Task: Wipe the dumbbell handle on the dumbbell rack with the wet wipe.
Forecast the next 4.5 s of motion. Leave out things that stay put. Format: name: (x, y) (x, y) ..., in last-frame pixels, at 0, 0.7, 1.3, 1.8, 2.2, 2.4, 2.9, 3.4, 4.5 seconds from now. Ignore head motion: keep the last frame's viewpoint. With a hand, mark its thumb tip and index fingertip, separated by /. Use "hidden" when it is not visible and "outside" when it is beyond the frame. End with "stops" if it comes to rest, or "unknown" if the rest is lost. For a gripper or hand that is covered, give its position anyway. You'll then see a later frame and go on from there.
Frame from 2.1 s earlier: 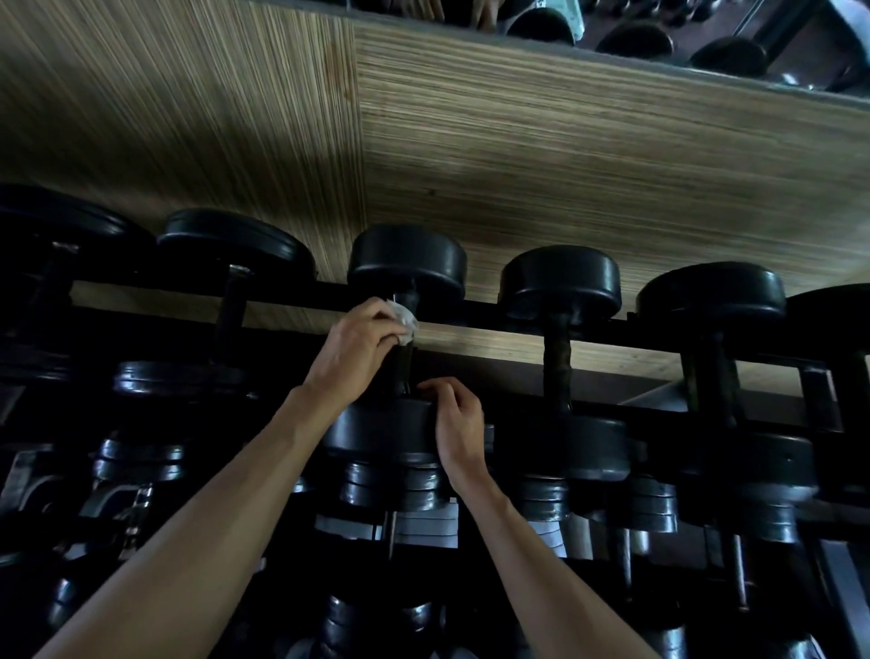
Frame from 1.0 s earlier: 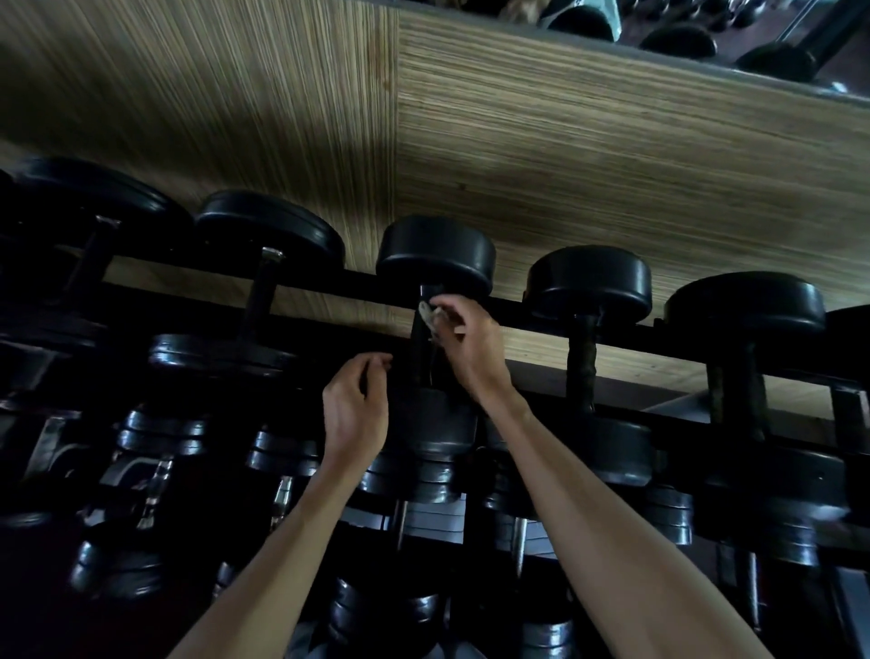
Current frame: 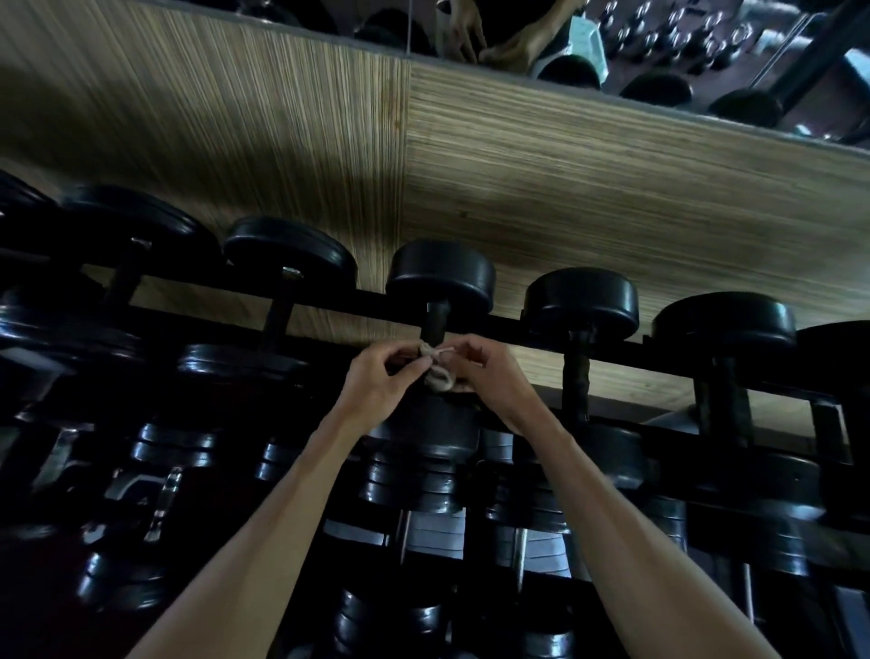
white wet wipe: (436, 368) (441, 320) (426, 331) (433, 339) (441, 342) (449, 352) (443, 349) (440, 354) (415, 357)
left hand: (426, 362)/(427, 349) (426, 321)/(432, 317) (417, 296)/(409, 300) (428, 324)/(426, 314) (436, 328)/(433, 311) (437, 349)/(443, 335) (417, 332)/(427, 328) (426, 342)/(432, 329) (404, 346)/(400, 319)
right hand: (443, 356)/(436, 355) (444, 339)/(453, 335) (429, 337)/(428, 330) (438, 323)/(436, 347) (440, 343)/(441, 346) (451, 340)/(446, 333) (451, 349)/(449, 322) (442, 359)/(440, 352) (410, 359)/(408, 352)

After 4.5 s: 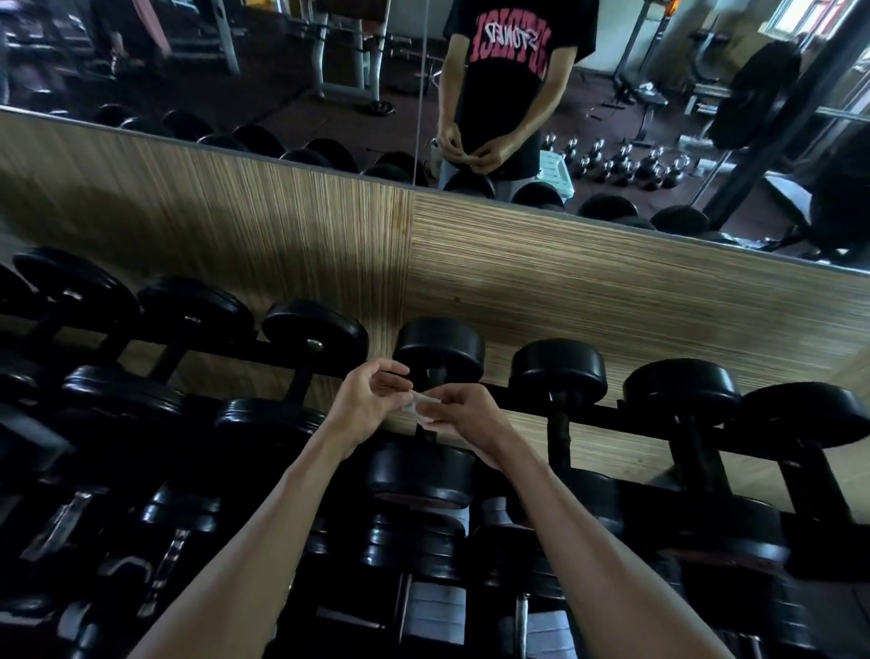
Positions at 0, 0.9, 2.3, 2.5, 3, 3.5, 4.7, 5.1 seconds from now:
white wet wipe: (420, 406) (323, 362) (316, 383) (316, 377) (315, 378) (314, 389) (306, 368) (300, 394)
left hand: (411, 396)/(408, 375) (269, 372)/(283, 377) (264, 374)/(281, 380) (264, 375)/(280, 381) (267, 378)/(284, 381) (245, 385)/(268, 380) stops
right hand: (416, 408)/(414, 402) (324, 350)/(321, 366) (313, 387)/(309, 395) (312, 383)/(306, 385) (316, 379)/(309, 375) (311, 388)/(313, 395) (305, 369)/(304, 370) (297, 397)/(299, 396)

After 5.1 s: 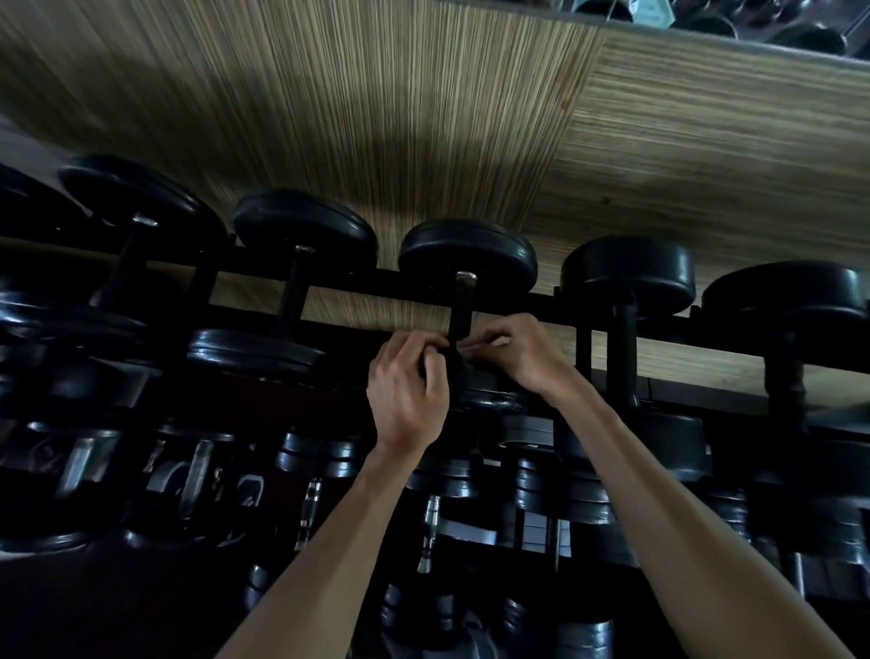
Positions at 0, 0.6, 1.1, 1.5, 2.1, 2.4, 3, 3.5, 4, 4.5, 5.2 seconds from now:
white wet wipe: (469, 348) (468, 325) (457, 324) (468, 320) (466, 308) (459, 302) (456, 296) (445, 309) (442, 325) (435, 354) (442, 308)
left hand: (425, 348)/(446, 344) (429, 343)/(442, 341) (435, 334)/(439, 311) (469, 324)/(468, 315) (462, 318)/(461, 287) (455, 301)/(451, 292) (457, 295)/(456, 292) (443, 311)/(453, 317) (443, 314)/(458, 313) (434, 348)/(449, 345) (447, 302)/(454, 297)
right hand: (467, 352)/(467, 350) (463, 322)/(463, 320) (458, 326)/(456, 314) (477, 322)/(487, 303) (476, 312)/(477, 306) (496, 315)/(489, 311) (498, 315)/(489, 314) (499, 317)/(488, 318) (502, 314)/(493, 318) stops

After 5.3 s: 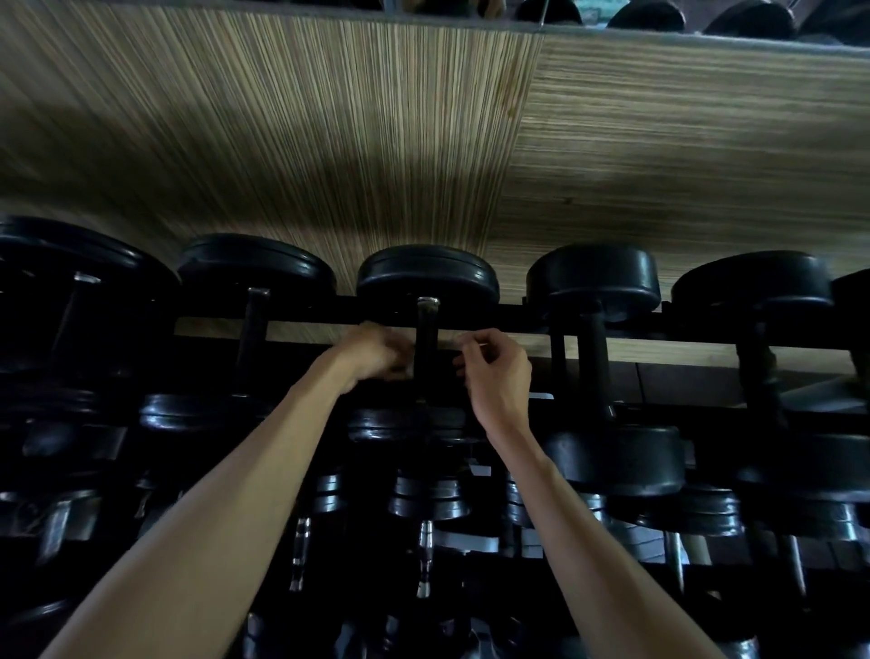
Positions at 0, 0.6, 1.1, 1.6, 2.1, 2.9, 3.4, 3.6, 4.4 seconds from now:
white wet wipe: (405, 361) (407, 363) (421, 363) (429, 335) (427, 361) (417, 361) (421, 337) (422, 354) (425, 344)
left hand: (408, 363)/(416, 363) (402, 362)/(411, 363) (422, 356)/(418, 356) (430, 326)/(425, 327) (425, 361)/(421, 353) (382, 360)/(402, 362) (380, 374)/(407, 390) stops
right hand: (470, 338)/(459, 345) (469, 339)/(459, 345) (468, 340)/(457, 344) (462, 341)/(453, 346) (438, 355)/(439, 342) (423, 363)/(418, 351) (430, 350)/(433, 345) (434, 362)/(436, 358) (429, 351)/(433, 351)

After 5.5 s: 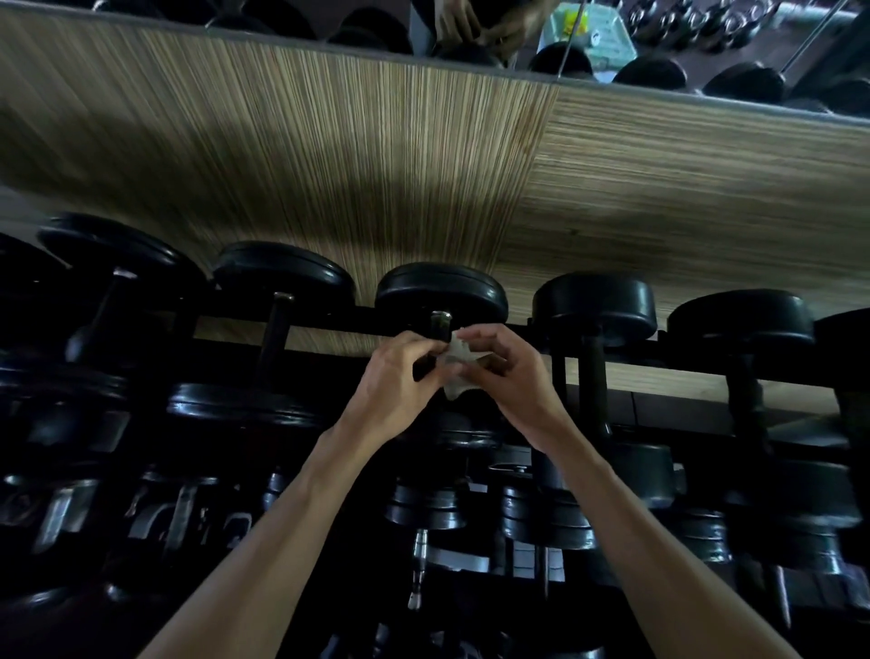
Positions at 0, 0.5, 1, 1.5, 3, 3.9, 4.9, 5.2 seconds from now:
white wet wipe: (458, 367) (437, 359) (335, 353) (296, 307) (290, 357) (271, 344) (262, 324) (250, 366)
left hand: (457, 366)/(447, 344) (428, 353)/(431, 352) (271, 359)/(270, 361) (232, 350)/(249, 357) (204, 354)/(230, 365) (204, 354)/(230, 367) (193, 365)/(223, 375) (227, 360)/(231, 335)
right hand: (456, 366)/(458, 339) (438, 356)/(437, 353) (336, 352)/(336, 350) (299, 304)/(302, 326) (285, 348)/(286, 367) (272, 335)/(277, 355) (261, 310)/(264, 326) (242, 361)/(250, 366)

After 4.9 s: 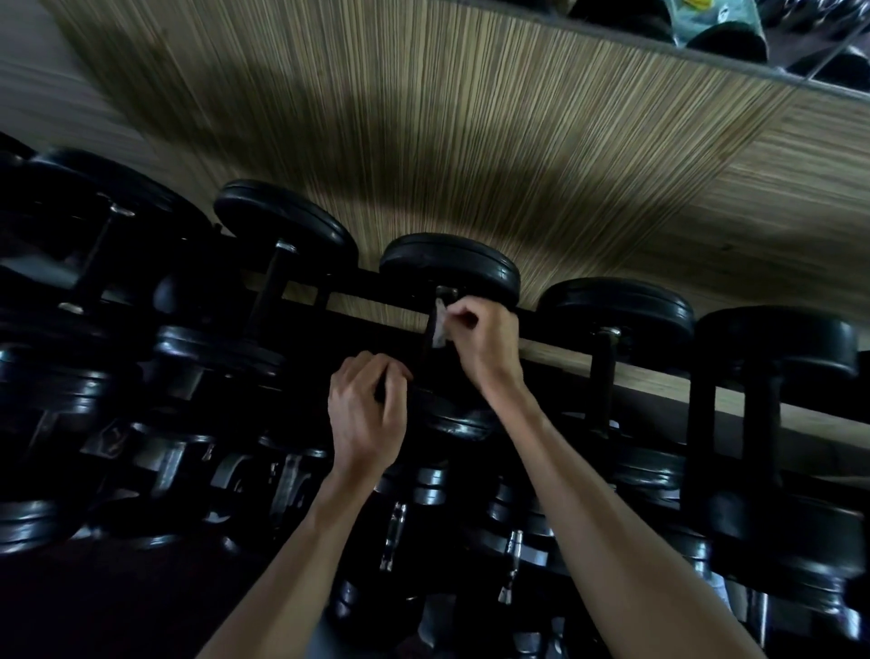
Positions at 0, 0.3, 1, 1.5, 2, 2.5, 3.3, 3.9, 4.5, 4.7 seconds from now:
white wet wipe: (440, 323) (428, 368) (427, 296) (424, 307) (418, 332) (423, 359) (447, 321) (431, 372) (394, 362) (331, 367)
left hand: (388, 365)/(408, 377) (407, 359)/(411, 332) (428, 306)/(430, 305) (431, 305)/(443, 316) (432, 331)/(448, 346) (430, 355)/(408, 384) (441, 324)/(449, 326) (431, 380)/(433, 383) (376, 353)/(383, 346) (248, 358)/(264, 352)
right hand: (440, 308)/(441, 326) (423, 362)/(426, 366) (473, 360)/(451, 362) (474, 362)/(452, 363) (476, 364)/(452, 364) (476, 364)/(454, 364) (477, 363)/(454, 366) (470, 363)/(456, 358) (402, 356)/(405, 345) (344, 362)/(333, 350)

